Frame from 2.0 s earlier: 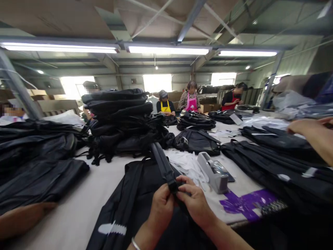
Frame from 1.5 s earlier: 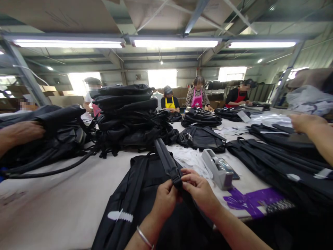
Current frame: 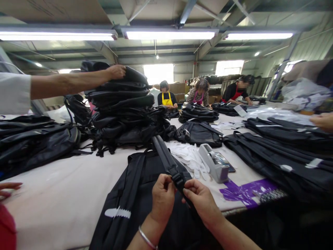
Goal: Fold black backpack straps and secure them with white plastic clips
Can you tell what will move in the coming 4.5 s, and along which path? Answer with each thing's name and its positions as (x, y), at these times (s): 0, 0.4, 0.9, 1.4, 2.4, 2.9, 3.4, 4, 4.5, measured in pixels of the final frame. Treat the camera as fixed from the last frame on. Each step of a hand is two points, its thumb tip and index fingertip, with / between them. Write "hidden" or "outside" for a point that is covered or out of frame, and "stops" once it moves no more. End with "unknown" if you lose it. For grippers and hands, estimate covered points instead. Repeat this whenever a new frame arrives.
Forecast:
black backpack: (153, 201) (153, 202) (154, 202) (152, 201) (152, 201) (153, 202) (149, 204) (146, 202) (150, 201)
left hand: (173, 180)/(172, 183) (175, 182)/(177, 181) (178, 179)/(178, 185) (177, 176)/(175, 184) (167, 160)/(173, 166) (165, 156)/(167, 157) (170, 174)/(180, 171) (172, 194)/(178, 201) (177, 200)/(182, 208)
right hand: (183, 189)/(185, 188) (184, 188)/(185, 187) (186, 183)/(183, 182) (177, 186)/(174, 184) (178, 185)/(175, 180) (179, 192)/(177, 180) (182, 189)/(183, 195) (183, 189)/(179, 191) (182, 190)/(177, 183)

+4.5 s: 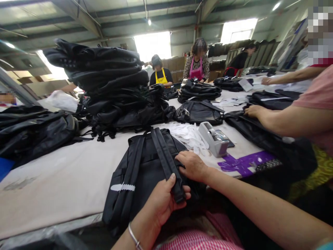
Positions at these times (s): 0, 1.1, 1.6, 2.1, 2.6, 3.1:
black backpack: (150, 177) (155, 179) (156, 176) (154, 176) (152, 178) (132, 187)
left hand: (176, 174)/(180, 181) (176, 183)/(178, 186) (185, 185)/(185, 182) (176, 175)/(180, 176) (170, 179)/(171, 181) (154, 182)/(157, 186)
right hand: (180, 166)/(175, 160) (182, 162)/(175, 156) (174, 164)/(162, 159) (172, 166)/(164, 164) (193, 169)/(193, 162) (174, 195)/(176, 199)

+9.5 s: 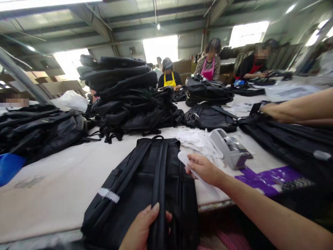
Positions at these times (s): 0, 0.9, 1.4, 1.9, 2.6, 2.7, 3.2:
black backpack: (147, 194) hidden hidden (143, 195) (137, 203) stops
white plastic clip: (188, 164) hidden hidden (163, 212) (156, 219) (153, 216) (150, 216)

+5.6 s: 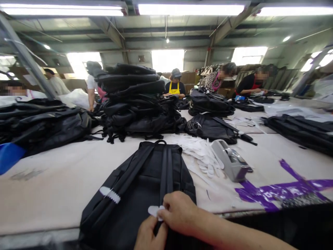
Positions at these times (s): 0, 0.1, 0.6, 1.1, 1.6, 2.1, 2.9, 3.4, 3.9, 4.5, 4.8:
black backpack: (145, 194) (146, 197) (145, 200) (145, 203) (147, 205) (151, 199) (160, 194) (158, 197) (156, 197) (151, 204) (152, 198)
white plastic clip: (158, 212) (159, 213) (159, 213) (158, 199) (170, 199) (171, 204) (180, 201) (174, 201) (177, 204) (170, 207) (165, 190)
left hand: (169, 218)/(169, 225) (166, 215)/(167, 229) (158, 205)/(162, 224) (157, 193)/(167, 206) (165, 192)/(174, 207) (172, 203)/(180, 204) (187, 208)/(182, 204) (179, 200)/(179, 200) (179, 203)/(183, 212) (176, 200)/(177, 207) (164, 201)/(165, 207)
right hand: (161, 211)/(166, 213) (164, 209)/(166, 215) (169, 207)/(173, 216) (175, 208)/(178, 220) (172, 225)/(170, 224) (172, 229)/(170, 227) (175, 231)/(168, 220) (178, 233)/(176, 236) (176, 239)/(174, 237) (177, 232)/(178, 244) (186, 214)/(188, 222)

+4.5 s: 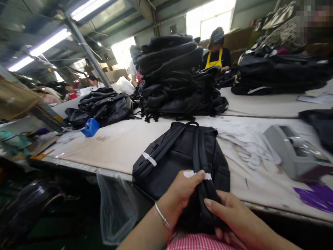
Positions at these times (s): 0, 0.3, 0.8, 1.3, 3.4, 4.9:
black backpack: (181, 170) (184, 166) (180, 164) (178, 164) (213, 104) (256, 94)
white plastic clip: (199, 175) (195, 161) (195, 161) (195, 161) hidden (262, 97)
left hand: (206, 172)/(205, 179) (193, 171)/(194, 177) (199, 188)/(201, 184) (206, 190)/(203, 189) (170, 105)/(164, 106) (231, 96)/(224, 93)
right hand: (205, 197)/(204, 207) (215, 187)/(217, 194) (201, 178)/(201, 181) (199, 173)/(201, 185) (243, 137)/(240, 126) (291, 97)/(292, 98)

